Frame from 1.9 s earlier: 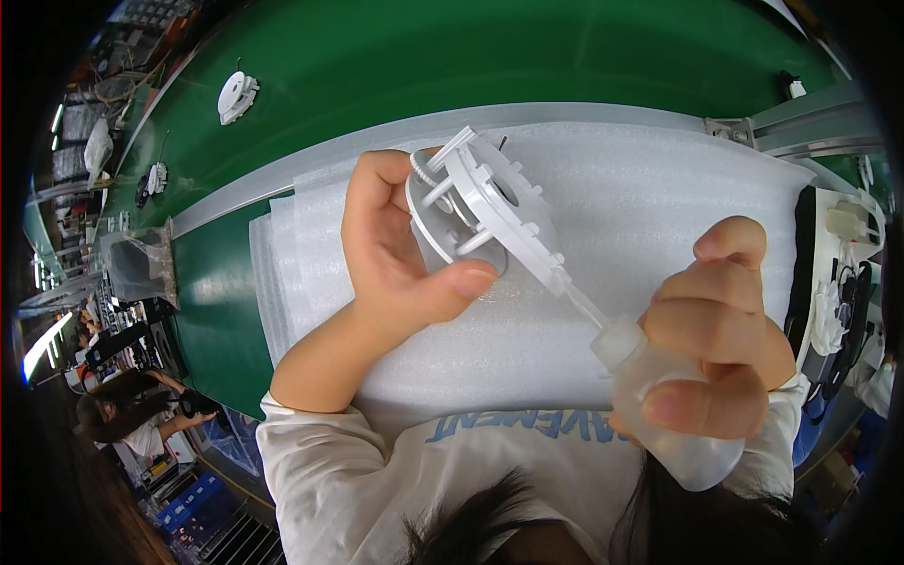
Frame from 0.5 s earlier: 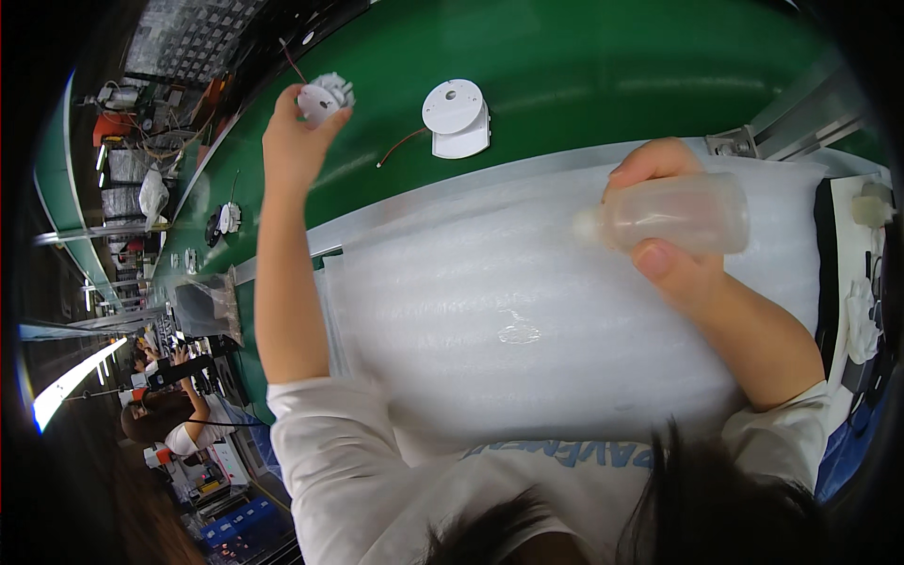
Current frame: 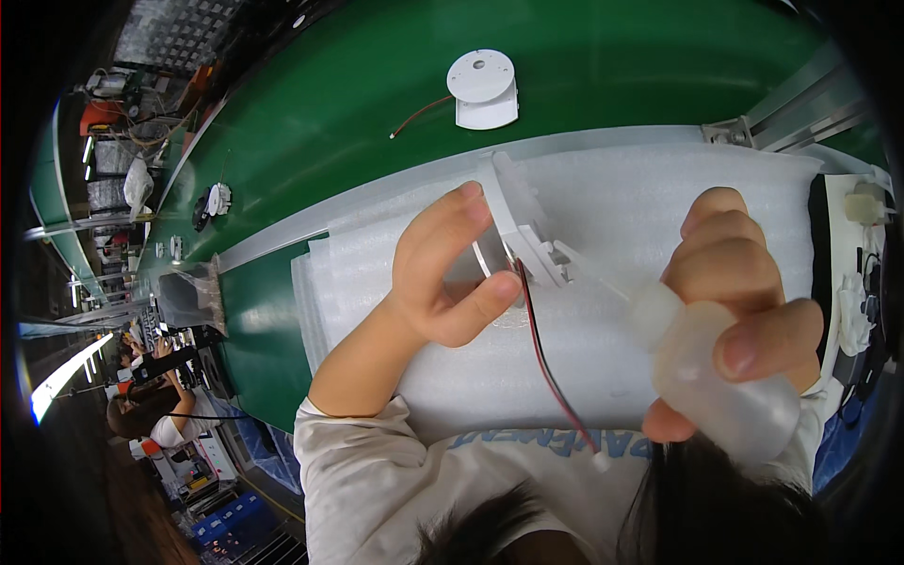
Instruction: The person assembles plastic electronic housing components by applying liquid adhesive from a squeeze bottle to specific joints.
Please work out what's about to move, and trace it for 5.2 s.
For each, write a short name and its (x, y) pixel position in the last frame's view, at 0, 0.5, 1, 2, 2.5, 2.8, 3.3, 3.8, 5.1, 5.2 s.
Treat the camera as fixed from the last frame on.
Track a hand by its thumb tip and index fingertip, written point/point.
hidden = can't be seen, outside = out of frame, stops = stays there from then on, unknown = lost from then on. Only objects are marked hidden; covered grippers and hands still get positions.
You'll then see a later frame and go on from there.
translucent glue squeeze bottle: (718, 379) (685, 395) (672, 396) (657, 403) (655, 404) (646, 396) (639, 400) (637, 407) (666, 262) (710, 302)
white plastic housing with wire: (514, 226) (520, 240) (521, 244) (505, 244) (490, 245) (482, 236) (471, 229) (440, 228) (459, 90) (459, 90)
white plastic housing with wire: (219, 199) (219, 199) (219, 199) (219, 199) (219, 199) (219, 199) (219, 199) (219, 199) (346, 106) (402, 164)
left hand: (496, 276)/(488, 200) (510, 297)/(495, 220) (512, 307)/(504, 240) (539, 328)/(468, 203) (525, 333)/(457, 196) (470, 290)/(476, 198) (403, 246)/(480, 188) (338, 250)/(467, 169) (361, 154)/(329, 94) (456, 215)/(371, 136)
right hand: (638, 452)/(721, 350) (602, 451)/(680, 386) (600, 434)/(661, 384) (596, 432)/(646, 404) (602, 437)/(646, 425) (595, 419)/(632, 402) (586, 415)/(624, 400) (577, 425)/(620, 394) (620, 314)/(616, 210) (665, 396)/(702, 230)

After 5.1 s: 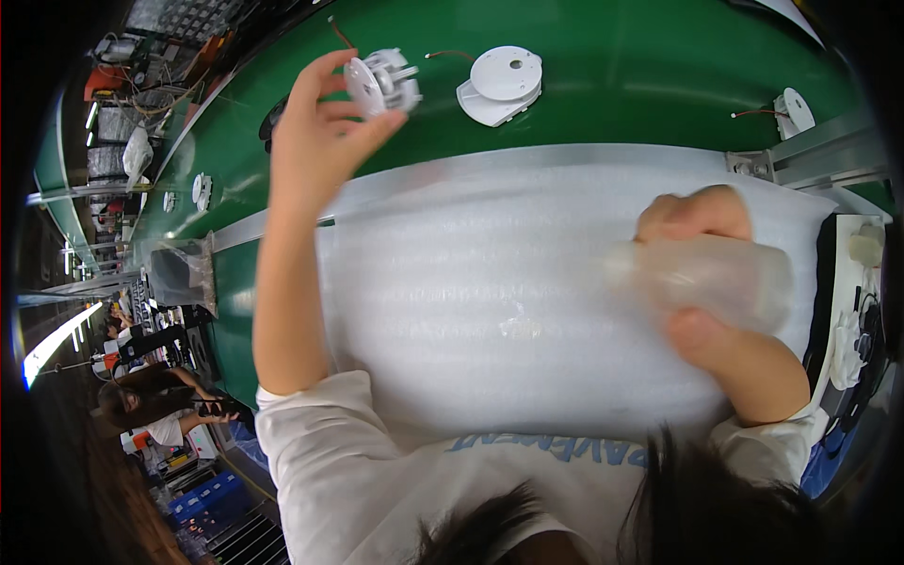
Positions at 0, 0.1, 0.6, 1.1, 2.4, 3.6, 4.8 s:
translucent glue squeeze bottle: (706, 281) (751, 323) (705, 405) (698, 402) (670, 436) (660, 437) (674, 209)
white plastic housing with wire: (381, 83) (462, 150) (557, 265) (558, 265) (551, 285) (515, 270) (392, 125)
left hand: (387, 137)/(358, 71) (493, 211)/(414, 118) (541, 316)/(560, 319) (535, 308)/(558, 355) (550, 342)/(533, 260) (491, 322)/(478, 233) (385, 111)/(329, 111)
right hand: (660, 327)/(663, 226) (706, 406)/(747, 256) (626, 461)/(700, 394) (616, 441)/(687, 383) (634, 440)/(669, 440) (617, 449)/(649, 443) (691, 196)/(629, 188)

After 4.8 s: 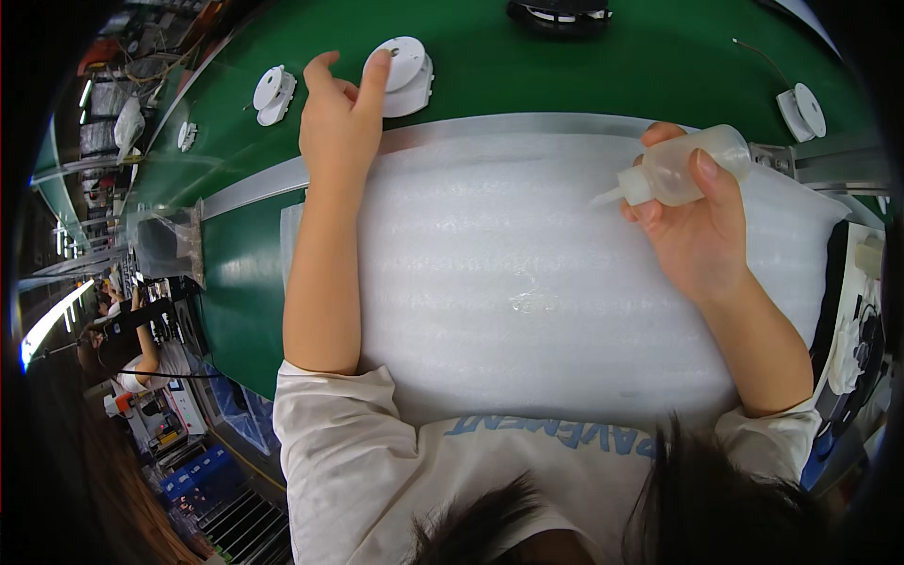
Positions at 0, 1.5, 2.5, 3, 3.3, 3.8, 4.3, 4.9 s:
translucent glue squeeze bottle: (688, 165) (725, 375) (686, 383) (669, 363) (675, 359) (685, 356) (678, 346) (658, 343)
white plastic housing with wire: (400, 76) (662, 60) stops
white plastic housing with wire: (274, 95) (528, 222) (542, 230) (543, 205) (546, 194) (554, 187) (561, 192) (532, 173)
left hand: (394, 62)/(335, 64) (482, 218)/(496, 201) (498, 236)/(512, 231) (505, 199)/(501, 202) (512, 193)/(501, 177) (532, 230)/(502, 147) (552, 257)/(511, 154) (549, 247)/(519, 165)
right hand: (705, 152)/(642, 144) (641, 450)/(731, 354) (612, 407)/(675, 363) (609, 377)/(662, 353) (616, 370)/(677, 353) (647, 383)/(709, 347) (640, 399)/(698, 338) (607, 347)/(656, 340)

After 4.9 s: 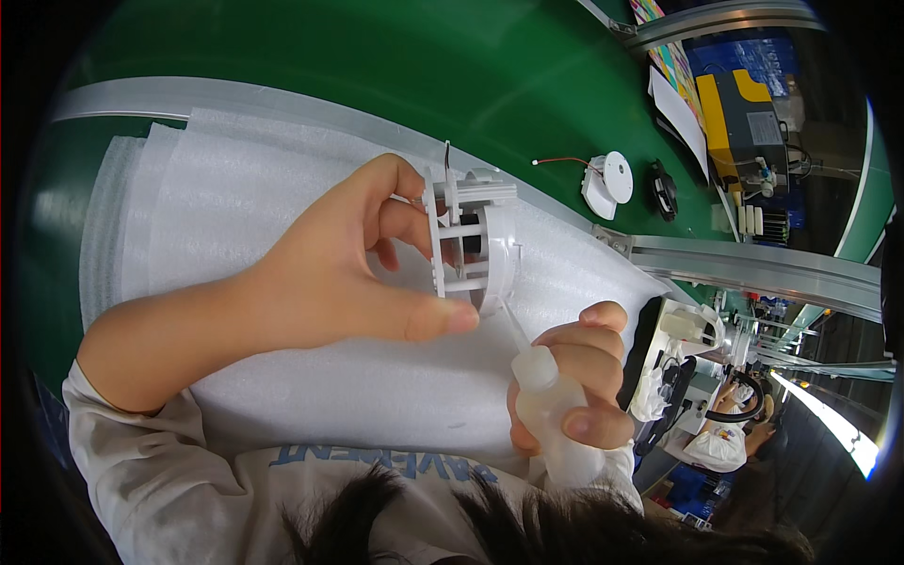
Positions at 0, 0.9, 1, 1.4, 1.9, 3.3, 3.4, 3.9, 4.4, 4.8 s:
translucent glue squeeze bottle: (558, 420) (530, 389) (527, 384) (524, 369) (530, 218) (556, 166) stops
white plastic housing with wire: (472, 242) (443, 206) (443, 199) (437, 191) (428, 129) hidden hidden hidden hidden (525, 116)
left hand: (468, 325)/(434, 216) (427, 252)/(440, 175) (424, 241)/(441, 169) (428, 223)/(424, 178) (414, 167)/(403, 114) (301, 276)/(328, 233) (303, 274)/(328, 233) (317, 281)/(331, 237) stops
right hand: (496, 419)/(565, 420) (474, 386)/(534, 382) (469, 380)/(529, 375) (463, 370)/(531, 356) (582, 209)/(518, 190) (602, 163)/(546, 135) (602, 164)/(546, 136) (602, 164)/(547, 138) stops

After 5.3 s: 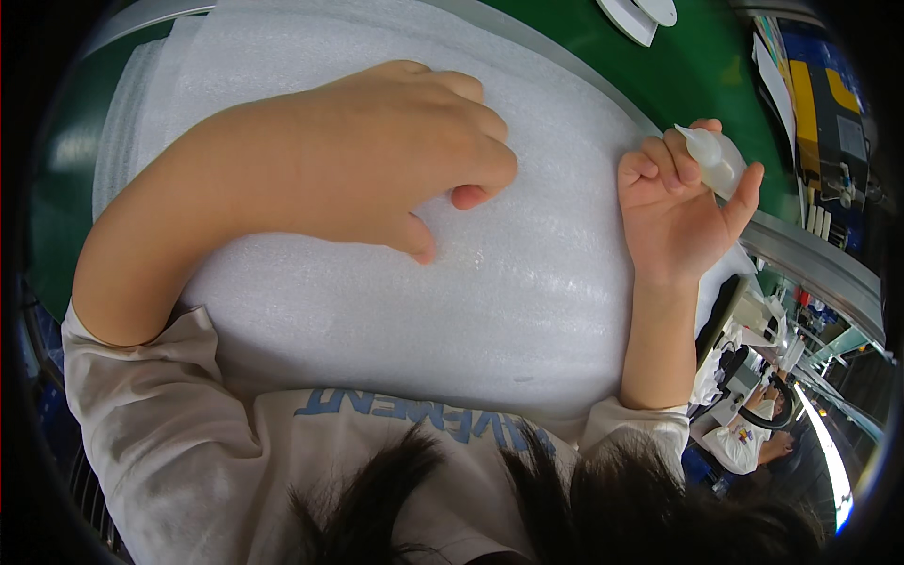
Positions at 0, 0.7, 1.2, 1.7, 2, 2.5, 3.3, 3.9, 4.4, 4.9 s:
left hand: (409, 240)/(442, 196) (418, 246)/(449, 200) (418, 251)/(449, 203) (422, 248)/(449, 202) (422, 251)/(451, 203) (425, 250)/(450, 199) (421, 260)/(446, 196) (428, 258)/(444, 193) (433, 251)/(440, 187) (425, 249)/(431, 180)
right hand: (758, 172)/(718, 128) (755, 176)/(716, 132) (753, 178)/(716, 134) (752, 177)/(719, 133) (755, 176)/(719, 134) (753, 176)/(718, 134) (755, 177)/(709, 127) (736, 167)/(698, 122) (738, 163)/(699, 119) (735, 155)/(687, 105)

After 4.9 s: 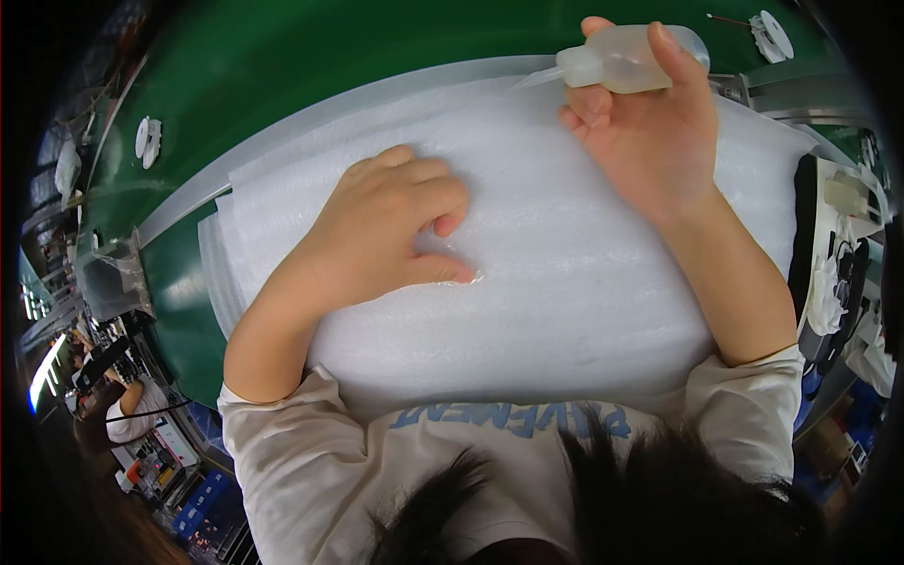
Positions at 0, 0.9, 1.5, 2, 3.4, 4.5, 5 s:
translucent glue squeeze bottle: (633, 59) (639, 43) (600, 49) (795, 277) (698, 374) (655, 389) (650, 369)
white plastic housing with wire: hidden hidden outside (412, 147) (511, 164) (482, 145) (490, 151)
left hand: (459, 280)/(429, 232) outside outside (344, 189)/(381, 61) (481, 211)/(480, 205) (489, 224)/(403, 92) (500, 238)/(428, 98)
right hand: (667, 33)/(584, 28) outside/(586, 48) (603, 12)/(542, 56) (721, 414)/(784, 206) (601, 402)/(706, 351) (582, 426)/(664, 411) (580, 387)/(654, 380)

